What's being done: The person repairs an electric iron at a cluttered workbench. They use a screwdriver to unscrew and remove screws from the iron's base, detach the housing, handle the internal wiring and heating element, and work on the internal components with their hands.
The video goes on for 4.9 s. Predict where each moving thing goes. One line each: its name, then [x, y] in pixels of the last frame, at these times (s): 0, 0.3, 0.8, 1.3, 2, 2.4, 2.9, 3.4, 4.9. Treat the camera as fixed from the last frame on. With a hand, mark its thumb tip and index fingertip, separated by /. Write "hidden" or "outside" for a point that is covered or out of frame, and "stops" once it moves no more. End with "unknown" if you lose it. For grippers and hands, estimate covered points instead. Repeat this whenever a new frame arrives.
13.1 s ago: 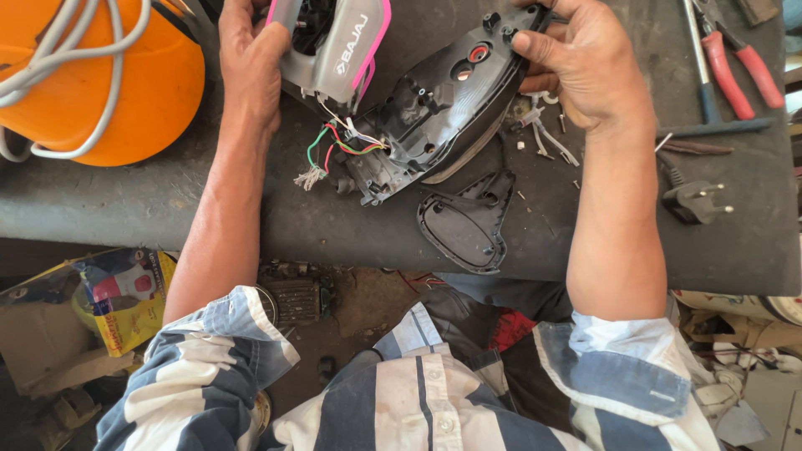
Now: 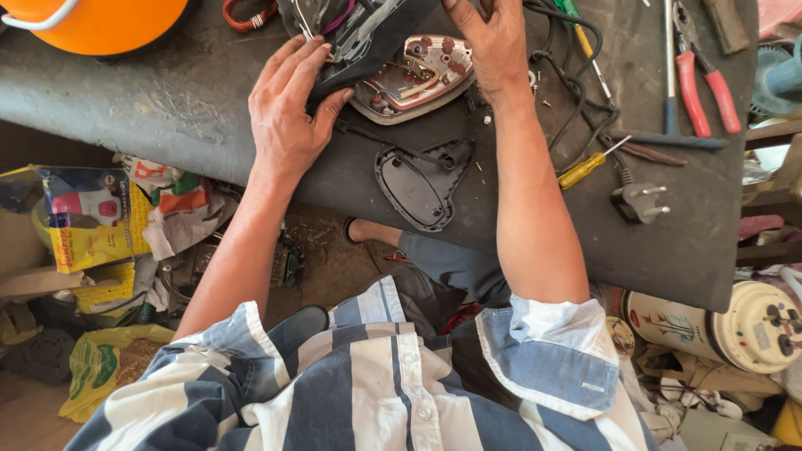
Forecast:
grey and pink iron handle housing: [320, 15] [316, 10] [302, 10] [305, 5] [311, 6] outside stops
black plastic iron base cover: [376, 35] [377, 29] [355, 26] [368, 23] [401, 16] [394, 3] outside [395, 24] [395, 24]
metal iron soleplate with heating element: [420, 78] [420, 78] [400, 68] [410, 72] [453, 80] [454, 79] [455, 78] [460, 66] [432, 51]
left hand: [349, 89]/[324, 44] [350, 73]/[325, 47] [353, 59]/[323, 19] [366, 54]/[343, 18] [414, 38]/outside [386, 34]/outside [393, 31]/outside [435, 139]/[443, 125] [414, 322]/[409, 308]
right hand: [451, 2]/outside [439, 18]/outside [410, 124]/[412, 11] [410, 128]/[443, 27] [454, 134]/[489, 47] [459, 131]/[490, 47] [469, 132]/[484, 43] [498, 75]/[488, 45] [460, 46]/[458, 34]

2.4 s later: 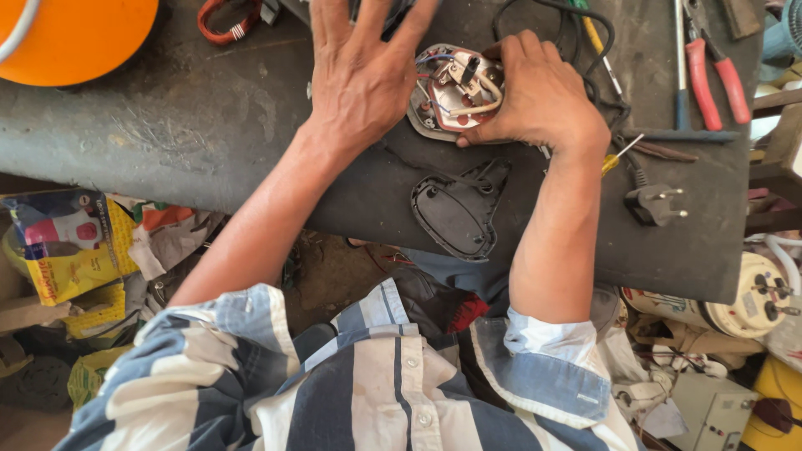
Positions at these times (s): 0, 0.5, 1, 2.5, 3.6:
black plastic iron base cover: [391, 15] [386, 9] [393, 36] stops
metal iron soleplate with heating element: [459, 93] [459, 91] [467, 84] [439, 72] [439, 72]
small black thermostat knob stem: [470, 70] [470, 70] [470, 70] [457, 67] [492, 23]
left hand: [388, 54]/outside [395, 51]/outside [448, 167]/[456, 152] [429, 335]/[422, 321] [433, 341]/[432, 327]
right hand: [464, 144]/[493, 54] [474, 144]/[486, 50] [505, 89]/[493, 57] [465, 60]/[463, 47] [489, 16]/[481, 13]

